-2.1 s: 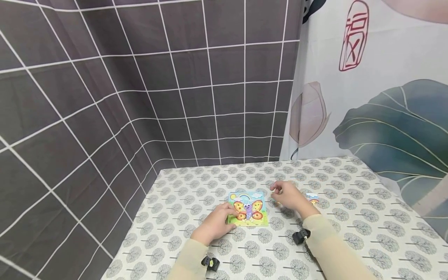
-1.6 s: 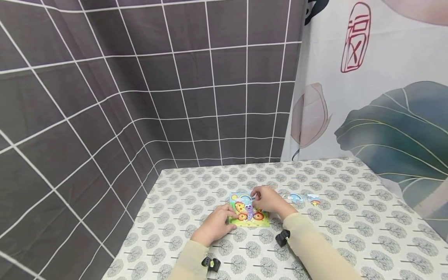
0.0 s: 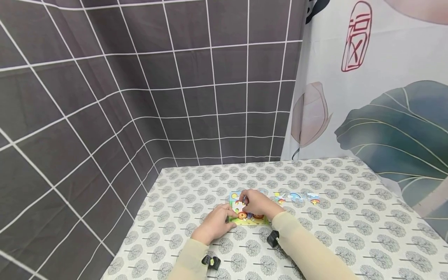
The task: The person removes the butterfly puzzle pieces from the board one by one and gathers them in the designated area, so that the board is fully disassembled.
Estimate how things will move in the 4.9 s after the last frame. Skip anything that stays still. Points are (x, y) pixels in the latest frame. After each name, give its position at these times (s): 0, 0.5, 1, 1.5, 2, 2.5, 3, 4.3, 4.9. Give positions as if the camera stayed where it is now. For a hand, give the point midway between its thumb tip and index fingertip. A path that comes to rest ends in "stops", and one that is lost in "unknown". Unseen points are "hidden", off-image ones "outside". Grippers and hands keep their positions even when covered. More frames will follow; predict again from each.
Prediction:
puzzle piece with green edge and yellow wing: (238, 205) (238, 205) (238, 205) (242, 204) (252, 202) (262, 205) (271, 206) (282, 211) (283, 211)
right hand: (245, 208) (245, 206) (246, 206) (250, 204) (260, 203) (271, 205) (279, 207) (290, 213) (292, 213)

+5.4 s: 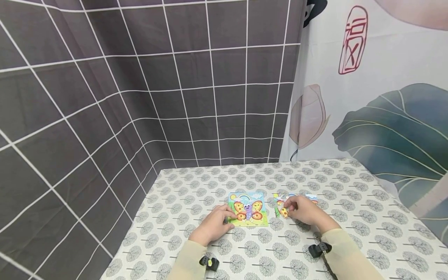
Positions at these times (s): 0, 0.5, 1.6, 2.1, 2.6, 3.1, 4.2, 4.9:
right hand: (291, 214) (282, 211) (254, 209) (252, 209) (252, 209) (253, 208) (255, 205) (260, 205)

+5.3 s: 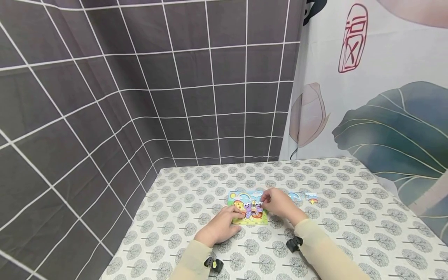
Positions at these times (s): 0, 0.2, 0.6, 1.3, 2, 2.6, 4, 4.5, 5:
puzzle piece with purple butterfly face: (259, 208) (262, 209) (270, 209) (283, 210) (293, 210) (299, 211) (299, 211) hidden hidden
left hand: (246, 222) (246, 223) (246, 222) (246, 222) (246, 222) (245, 223) (246, 222) (248, 223) (254, 228)
right hand: (265, 206) (268, 207) (276, 207) (290, 208) (301, 209) (307, 211) (305, 209) (287, 204) (271, 205)

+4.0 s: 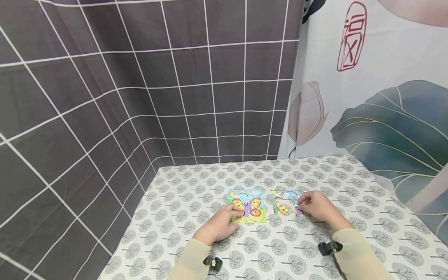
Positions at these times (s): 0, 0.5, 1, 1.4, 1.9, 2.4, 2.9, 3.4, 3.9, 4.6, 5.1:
puzzle piece with yellow spotted wing: (257, 202) (257, 202) (257, 202) (257, 202) (257, 202) (256, 202) (257, 202) (257, 202) (258, 201) (262, 201) (270, 201)
left hand: (245, 221) (247, 222) (253, 226) stops
right hand: (303, 207) (286, 202) (270, 203) (261, 204) (261, 206) (261, 206) (260, 202) (261, 200) (263, 200) (268, 198) (277, 199)

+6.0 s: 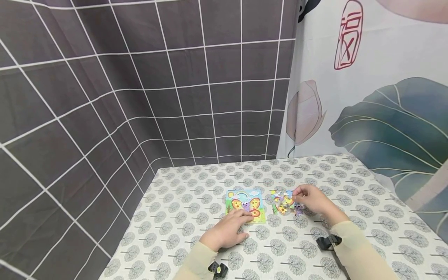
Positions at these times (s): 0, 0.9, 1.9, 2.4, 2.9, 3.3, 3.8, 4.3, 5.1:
puzzle piece with yellow spotted wing: (288, 201) (307, 203) (313, 207) stops
left hand: (255, 227) (255, 227) (255, 227) (255, 227) (253, 223) (240, 213) (232, 213) stops
right hand: (296, 199) (315, 203) (322, 204) (322, 205) (309, 202) (284, 200) (255, 206) (240, 213) (237, 213)

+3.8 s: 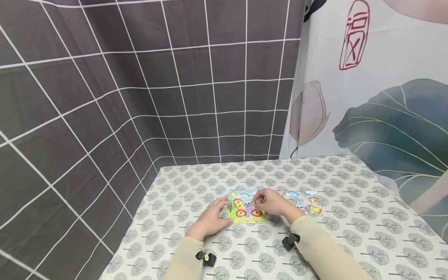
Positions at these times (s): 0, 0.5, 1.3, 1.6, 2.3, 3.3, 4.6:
puzzle piece with grass and orange wing: (238, 215) (238, 215) (236, 215) (235, 215) (235, 215) (236, 215) (257, 216)
right hand: (258, 206) (242, 213) (239, 212) (239, 213) (239, 212) (240, 211) (260, 216)

